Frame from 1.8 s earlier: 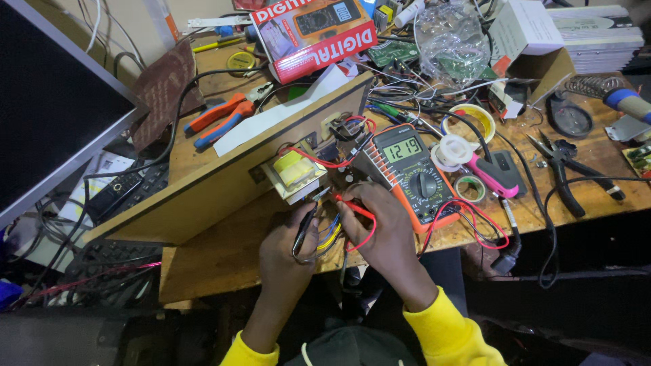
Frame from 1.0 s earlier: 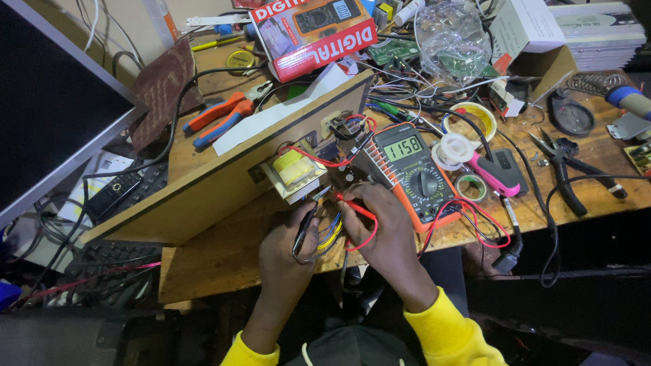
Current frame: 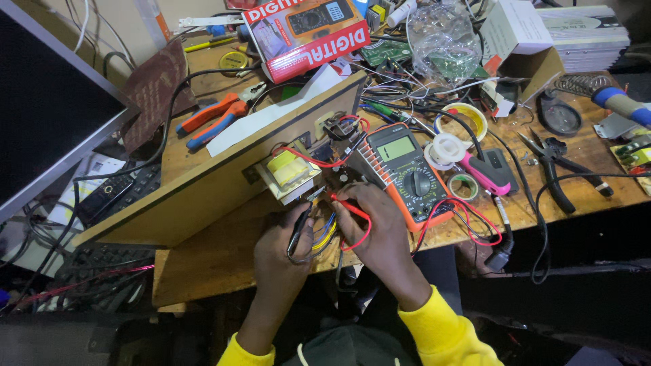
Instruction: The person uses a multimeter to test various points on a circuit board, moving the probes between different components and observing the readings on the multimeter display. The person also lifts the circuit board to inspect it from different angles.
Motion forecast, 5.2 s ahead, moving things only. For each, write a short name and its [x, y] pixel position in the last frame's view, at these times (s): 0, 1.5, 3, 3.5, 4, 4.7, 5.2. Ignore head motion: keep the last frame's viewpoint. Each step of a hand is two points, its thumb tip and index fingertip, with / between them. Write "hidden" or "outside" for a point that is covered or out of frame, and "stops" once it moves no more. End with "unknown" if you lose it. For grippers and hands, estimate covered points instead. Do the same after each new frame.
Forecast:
wooden panel with circuit board and transformer: [238, 179] [238, 179] [234, 174] [218, 176] [256, 213] [264, 196] [264, 196]
red multimeter probe: [349, 206] [347, 206] [405, 177] [409, 143] [392, 147] [406, 267] [358, 277]
black multimeter probe: [299, 229] [298, 228] hidden hidden hidden hidden [313, 300]
left hand: [308, 225]/[308, 205] [308, 225]/[306, 205] [136, 232]/[139, 223] [142, 226]/[133, 226] [154, 235]/[165, 228] [199, 232]/[215, 227] [337, 298]/[342, 245]
right hand: [336, 205]/[339, 198] [335, 206]/[340, 200] [381, 197]/[389, 164] [381, 164]/[390, 145] [358, 121]/[370, 156] [383, 268]/[361, 251] [333, 274]/[318, 250]

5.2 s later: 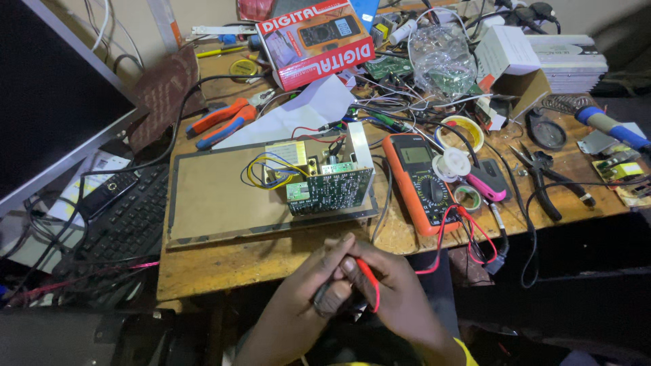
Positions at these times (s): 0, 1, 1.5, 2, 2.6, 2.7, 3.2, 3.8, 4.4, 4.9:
red multimeter probe: [365, 269] [409, 185] [403, 190] stops
black multimeter probe: [323, 290] [314, 203] [315, 206] [311, 207] [311, 206] [312, 206] [313, 206] [310, 204] [318, 208] [319, 207]
left hand: [347, 287]/[350, 239] [347, 191]/[340, 183] [352, 193]/[345, 184] [349, 192]/[342, 182] [351, 194]/[340, 183] [350, 193]/[341, 184] [351, 193]/[343, 185] [346, 190]/[340, 183] [353, 196]/[347, 184] [354, 195]/[348, 184]
right hand: [343, 266]/[327, 245] [391, 181]/[398, 176] [392, 187]/[391, 186] stops

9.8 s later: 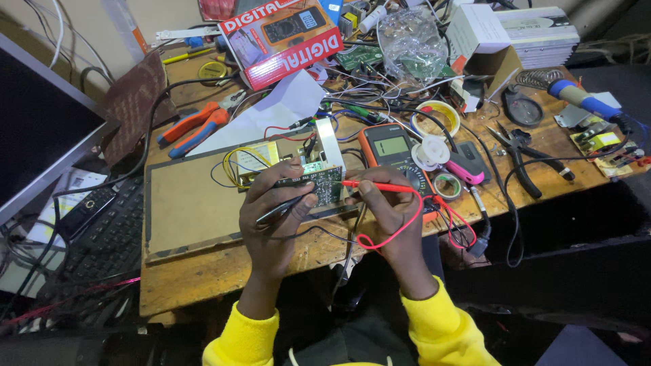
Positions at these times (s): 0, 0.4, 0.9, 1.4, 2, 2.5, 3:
red multimeter probe: [377, 186] [377, 186] [377, 188] [371, 189] [377, 188] [364, 198] [398, 212]
black multimeter probe: [281, 208] [282, 207] [283, 207] [282, 209] [282, 209] [282, 210] [251, 240]
left hand: [316, 193]/[310, 186] [318, 193]/[310, 185] [317, 194]/[311, 186] [317, 195]/[311, 188] [317, 196]/[311, 189] [317, 196]/[311, 189] [275, 217]/[273, 210]
right hand: [362, 181]/[360, 184] [362, 182]/[361, 184] [362, 183]/[361, 185] [356, 187]/[355, 190] [362, 184]/[360, 187] [348, 193]/[351, 195] [374, 201]/[362, 200]

